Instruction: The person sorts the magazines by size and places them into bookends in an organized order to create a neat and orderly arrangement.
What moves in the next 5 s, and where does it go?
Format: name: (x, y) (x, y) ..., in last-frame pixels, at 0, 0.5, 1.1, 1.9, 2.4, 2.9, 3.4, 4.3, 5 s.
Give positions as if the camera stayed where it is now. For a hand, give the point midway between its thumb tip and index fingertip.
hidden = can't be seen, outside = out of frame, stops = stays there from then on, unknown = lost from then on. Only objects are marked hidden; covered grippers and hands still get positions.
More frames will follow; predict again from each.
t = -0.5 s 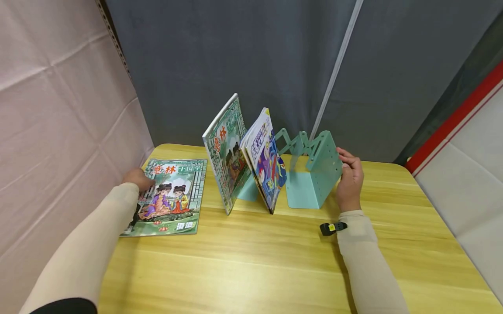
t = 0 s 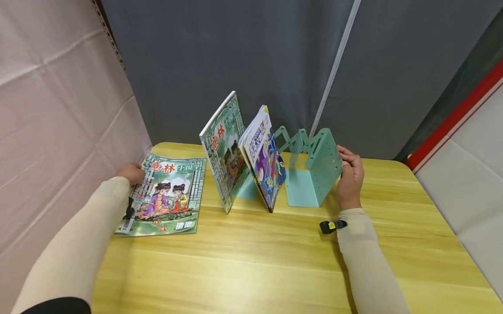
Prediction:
green illustrated magazine: (166, 194) (164, 195) (166, 197) (167, 197) (168, 197) (169, 199) (173, 201) (156, 208) (130, 234)
left hand: (138, 174) (142, 167) (142, 167) (143, 163) (141, 162) (135, 162) (128, 169) (108, 180) (74, 191)

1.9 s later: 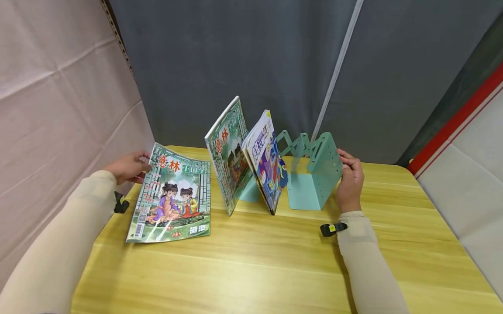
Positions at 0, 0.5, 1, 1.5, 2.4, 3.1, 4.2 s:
green illustrated magazine: (174, 194) (175, 194) (176, 195) (180, 195) (171, 191) (155, 197) (172, 177)
left hand: (151, 165) (148, 164) (143, 164) (138, 170) (120, 179) (90, 187) (98, 172)

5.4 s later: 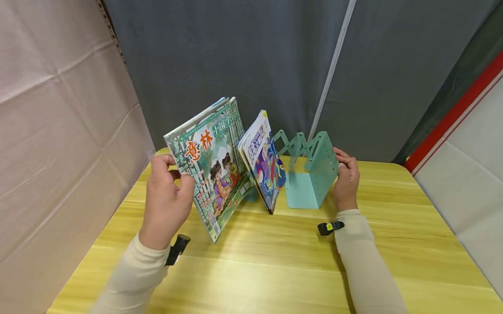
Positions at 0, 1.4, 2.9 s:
green illustrated magazine: (213, 167) (232, 163) hidden
left hand: (179, 170) (214, 164) unknown

